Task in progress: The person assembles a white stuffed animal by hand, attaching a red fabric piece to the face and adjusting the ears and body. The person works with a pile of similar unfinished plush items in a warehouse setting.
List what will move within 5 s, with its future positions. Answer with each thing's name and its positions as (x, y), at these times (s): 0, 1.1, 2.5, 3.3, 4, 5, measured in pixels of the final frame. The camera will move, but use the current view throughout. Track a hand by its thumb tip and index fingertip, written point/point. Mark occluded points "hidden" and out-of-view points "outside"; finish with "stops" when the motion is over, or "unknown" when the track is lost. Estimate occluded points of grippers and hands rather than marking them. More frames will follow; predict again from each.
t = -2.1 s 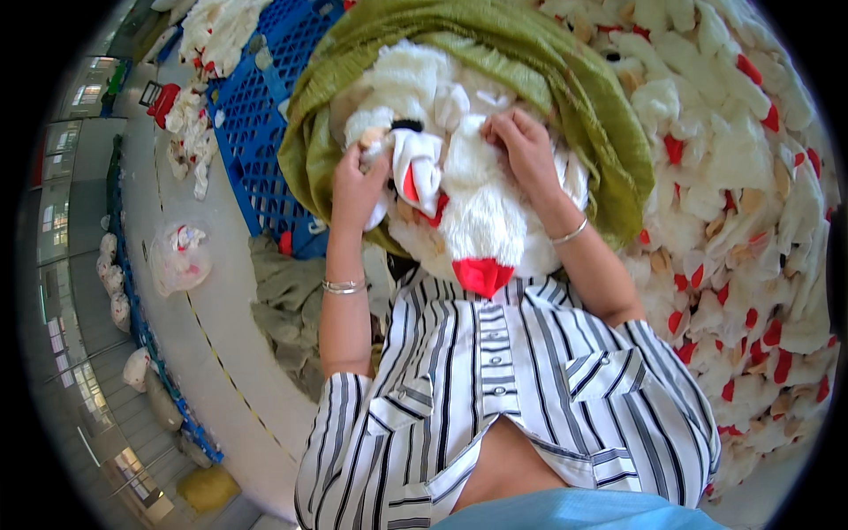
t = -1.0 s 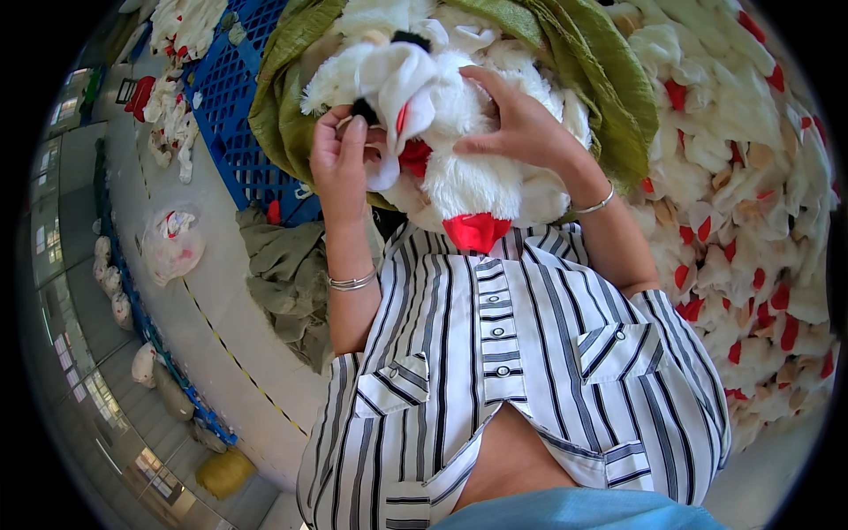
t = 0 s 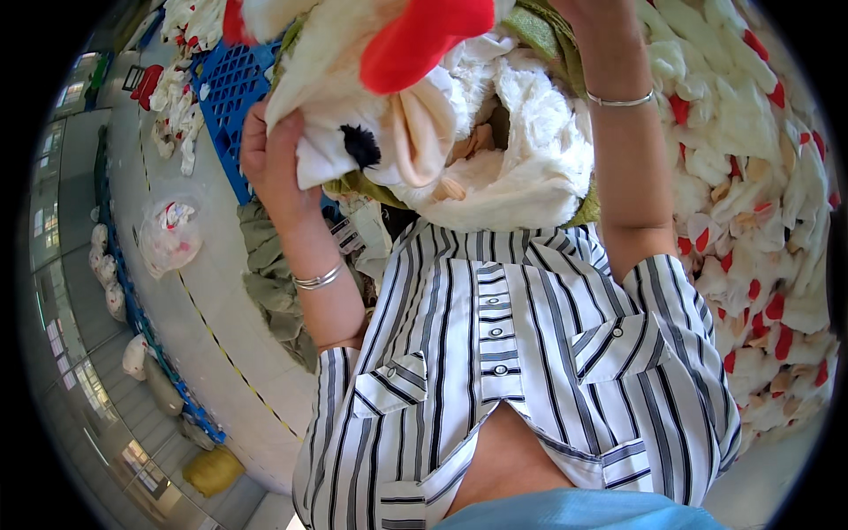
white plush lamb skin with red feet: (364, 79) outside outside (439, 75) (454, 72) (440, 51)
left hand: (297, 109)/(293, 91) (270, 55)/(233, 32) (227, 68)/(227, 49) (290, 140)/(294, 143) (439, 17)/(434, 49) (368, 3)/(403, 11)

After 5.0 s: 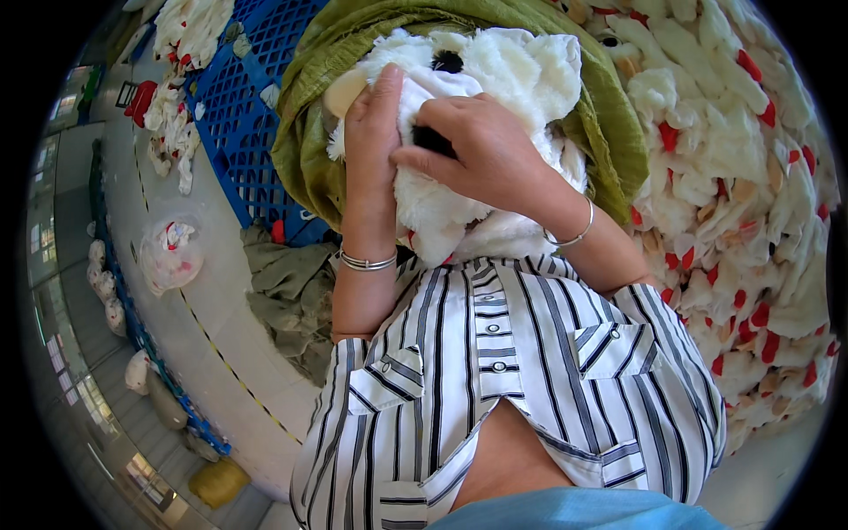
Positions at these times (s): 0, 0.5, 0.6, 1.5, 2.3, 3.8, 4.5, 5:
white plush lamb skin with red feet: (457, 119) (450, 126) (447, 127) (456, 134) (460, 132) (449, 95) (452, 102) (445, 109)
left hand: (392, 68)/(421, 74) (344, 84)/(377, 74) (342, 84)/(375, 76) (385, 93)/(407, 85) (436, 82)/(439, 77) (434, 52)/(428, 32) (459, 74)/(458, 67) (444, 79)/(442, 65)
right hand: (409, 159)/(437, 141) (472, 119)/(466, 116) (484, 107)/(477, 94) (473, 131)/(461, 101) (471, 149)/(459, 154) (477, 45)/(472, 36) (467, 70)/(474, 60) (478, 86)/(465, 91)

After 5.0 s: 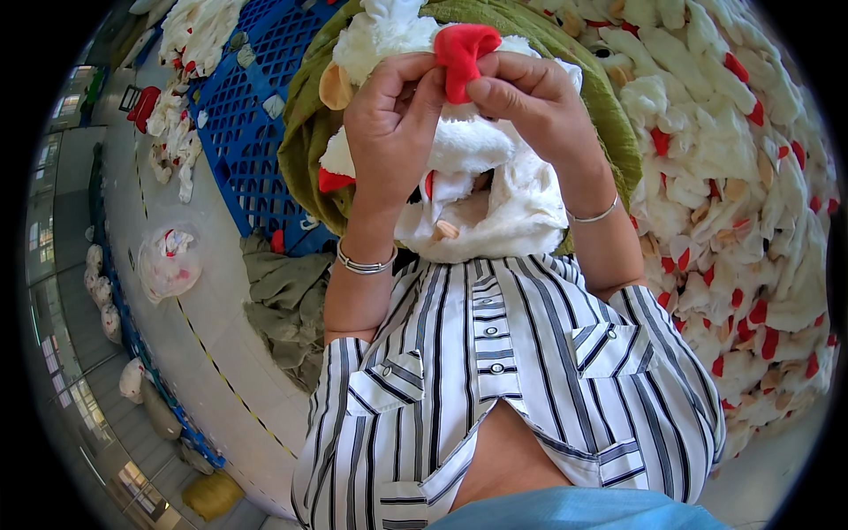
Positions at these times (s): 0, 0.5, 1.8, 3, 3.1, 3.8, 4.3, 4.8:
white plush lamb skin with red feet: (444, 106) (453, 103) (463, 123) (421, 124) (421, 114) (414, 134) (391, 156) hidden
left hand: (444, 79)/(442, 66) (397, 59)/(397, 42) (178, 59)/(187, 41) (322, 119)/(332, 109) (329, 124)/(345, 113) (317, 156)/(333, 146) (377, 213)/(388, 204) (311, 166)/(332, 184)
right hand: (475, 84)/(463, 90) (496, 66)/(508, 51) unknown

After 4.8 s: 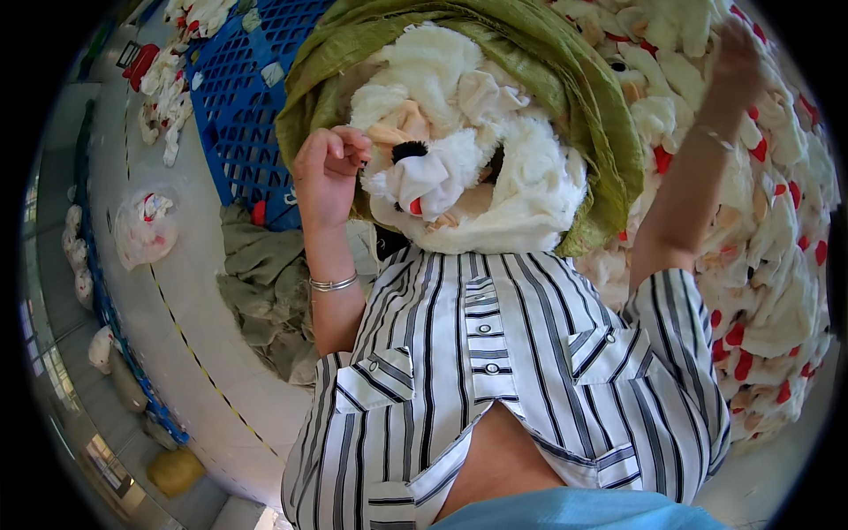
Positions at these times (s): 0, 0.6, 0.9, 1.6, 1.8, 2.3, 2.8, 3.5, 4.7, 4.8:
white plush lamb skin with red feet: (424, 139) (415, 137) (418, 117) (499, 168) (505, 183) (478, 104) (464, 119) (454, 119) stops
left hand: (317, 132)/(336, 154) (323, 126)/(339, 105) (390, 142)/(383, 108) (422, 104)/(397, 38) (417, 85)/(411, 26) (363, 53)/(351, 54) (278, 104)/(281, 89) (454, 116)/(454, 93) (432, 65)/(441, 68) (445, 69)/(439, 63)
right hand: (750, 52)/(736, 30) (439, 168)/(415, 107) (437, 124)/(424, 67) (554, 50)/(529, 32) (586, 22)/(547, 1) outside (587, 31)/(583, 33) (539, 26)/(528, 33) (458, 144)/(463, 119) (459, 146)/(466, 124)

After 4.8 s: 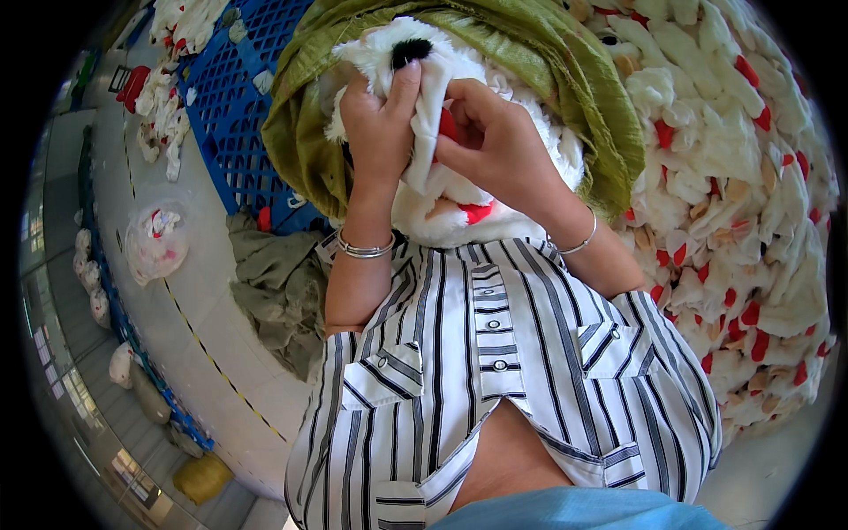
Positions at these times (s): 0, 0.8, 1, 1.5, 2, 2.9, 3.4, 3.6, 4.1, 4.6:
white plush lamb skin with red feet: (424, 113) (436, 104) (442, 97) (446, 101) (514, 130) (436, 132) (458, 132) (468, 138) (470, 135) (462, 144)
left hand: (415, 64)/(410, 59) (336, 27)/(348, 51) (336, 20)/(346, 26) (433, 94)/(432, 81) (432, 136)/(432, 121) (425, 84)/(420, 63) (486, 88)/(488, 74) (478, 83)/(481, 65) (459, 76)/(467, 64) (482, 77)/(486, 69)
right hand: (440, 142)/(445, 119) (548, 95)/(532, 109) (560, 83)/(540, 104) (584, 36)/(542, 39) unknown

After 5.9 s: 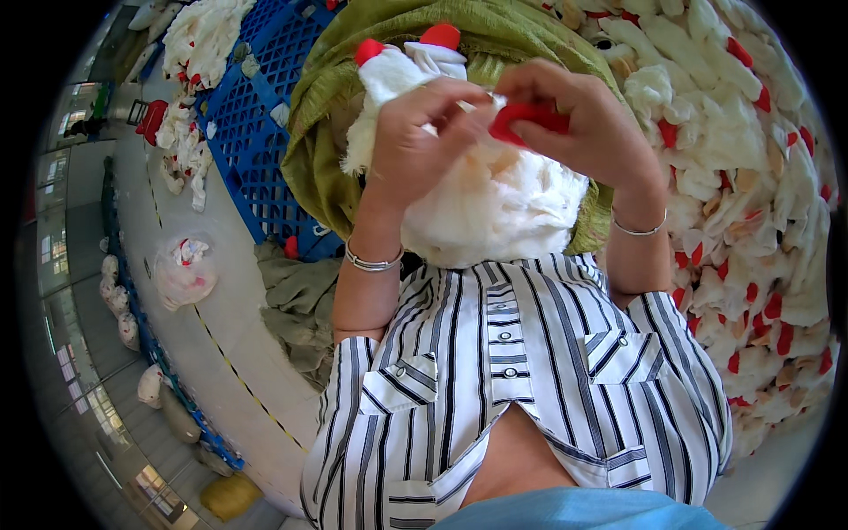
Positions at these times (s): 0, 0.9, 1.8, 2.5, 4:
white plush lamb skin with red feet: (470, 166) (448, 164) (450, 171) (434, 179) (456, 176)
left hand: (460, 99)/(467, 96) (428, 73)/(428, 58) (421, 123)/(414, 90) (362, 103)/(371, 81) (446, 124)/(439, 97)
right hand: (521, 120)/(518, 84) (499, 84)/(493, 81) (449, 108)/(457, 102) (454, 97)/(455, 92) (479, 122)/(463, 111)

